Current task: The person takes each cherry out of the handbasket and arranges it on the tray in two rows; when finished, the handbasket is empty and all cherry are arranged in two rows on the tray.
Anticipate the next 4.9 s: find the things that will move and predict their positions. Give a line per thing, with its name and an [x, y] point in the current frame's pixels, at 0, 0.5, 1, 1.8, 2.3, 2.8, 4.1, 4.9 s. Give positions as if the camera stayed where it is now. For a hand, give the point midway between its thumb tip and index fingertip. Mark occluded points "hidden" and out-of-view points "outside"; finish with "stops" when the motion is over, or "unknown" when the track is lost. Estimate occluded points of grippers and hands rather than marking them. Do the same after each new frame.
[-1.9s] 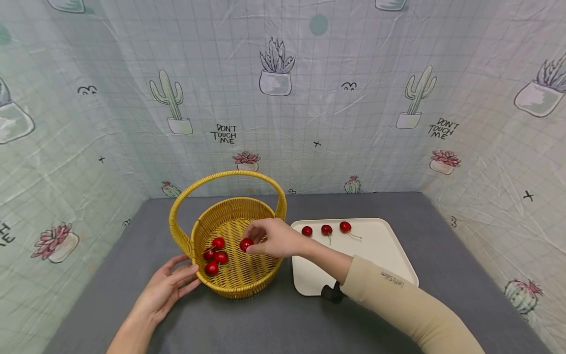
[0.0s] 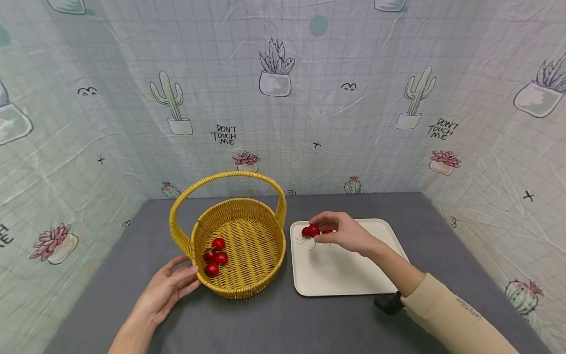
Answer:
red cherry: [313, 230] [335, 226] [356, 221] [371, 226] stops
right hand: [311, 232] [333, 228] [354, 223] [370, 227] [371, 229] [371, 230] [371, 227] [340, 221]

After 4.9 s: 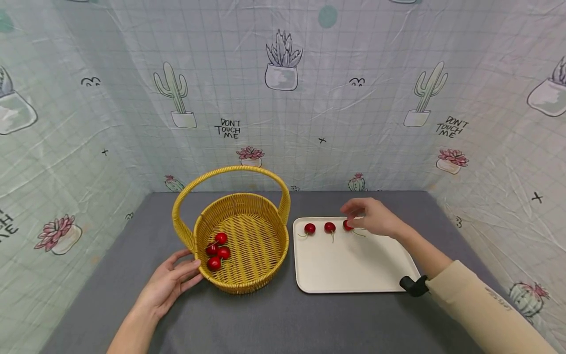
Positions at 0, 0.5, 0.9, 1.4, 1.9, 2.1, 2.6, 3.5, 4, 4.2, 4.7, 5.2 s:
red cherry: [224, 253] [224, 253] [224, 253] [224, 253] [224, 253] [224, 253] [224, 253] [226, 258] [229, 254] [231, 251] [240, 246] [261, 239]
right hand: [344, 219] [311, 229] [288, 236] [264, 244] [245, 258] [239, 262] [230, 258] [223, 259] [225, 256] [225, 254] [234, 250] [256, 241]

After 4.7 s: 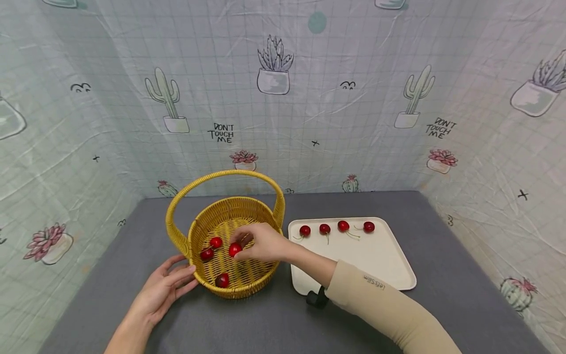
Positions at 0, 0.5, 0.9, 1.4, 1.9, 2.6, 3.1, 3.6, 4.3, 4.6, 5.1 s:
red cherry: [235, 250] [256, 242] [272, 241] [291, 241] [305, 249] [310, 255] [307, 259] stops
right hand: [229, 254] [251, 245] [269, 244] [287, 243] [301, 250] [306, 258] [306, 261] [307, 257] [286, 250] [270, 252] [245, 267]

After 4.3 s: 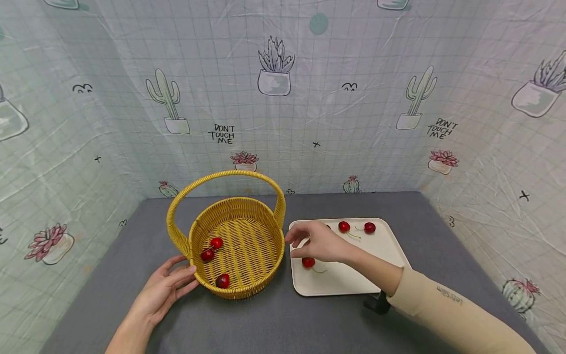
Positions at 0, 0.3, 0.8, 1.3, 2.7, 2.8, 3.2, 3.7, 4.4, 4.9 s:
red cherry: [223, 280] [223, 280] [223, 280] [223, 280] [225, 282] [226, 281] [229, 267] [242, 256] [273, 250] [302, 248]
right hand: [287, 250] [271, 253] [246, 268] [232, 273] [221, 285] [220, 284] [223, 271] [237, 260] [269, 251] [299, 251]

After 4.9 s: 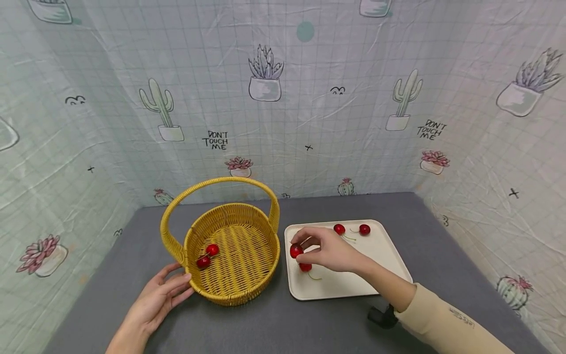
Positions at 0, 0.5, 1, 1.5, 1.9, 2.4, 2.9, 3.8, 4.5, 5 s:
red cherry: [296, 251] [317, 255] [329, 258] stops
right hand: [293, 254] [315, 258] [326, 261] [326, 263] [326, 262] [318, 251] [286, 250] [242, 249] [220, 252] [212, 251]

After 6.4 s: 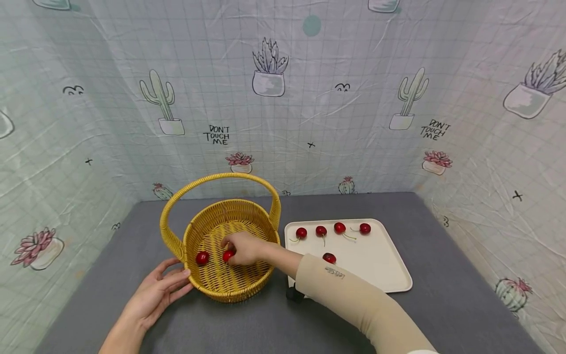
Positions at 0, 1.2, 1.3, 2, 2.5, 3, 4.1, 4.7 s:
red cherry: [228, 256] [245, 251] [247, 250] [273, 245] [301, 237] [323, 239] [352, 254] [353, 257]
right hand: [223, 256] [242, 253] [244, 252] [272, 248] [299, 239] [323, 241] [352, 255] [353, 257]

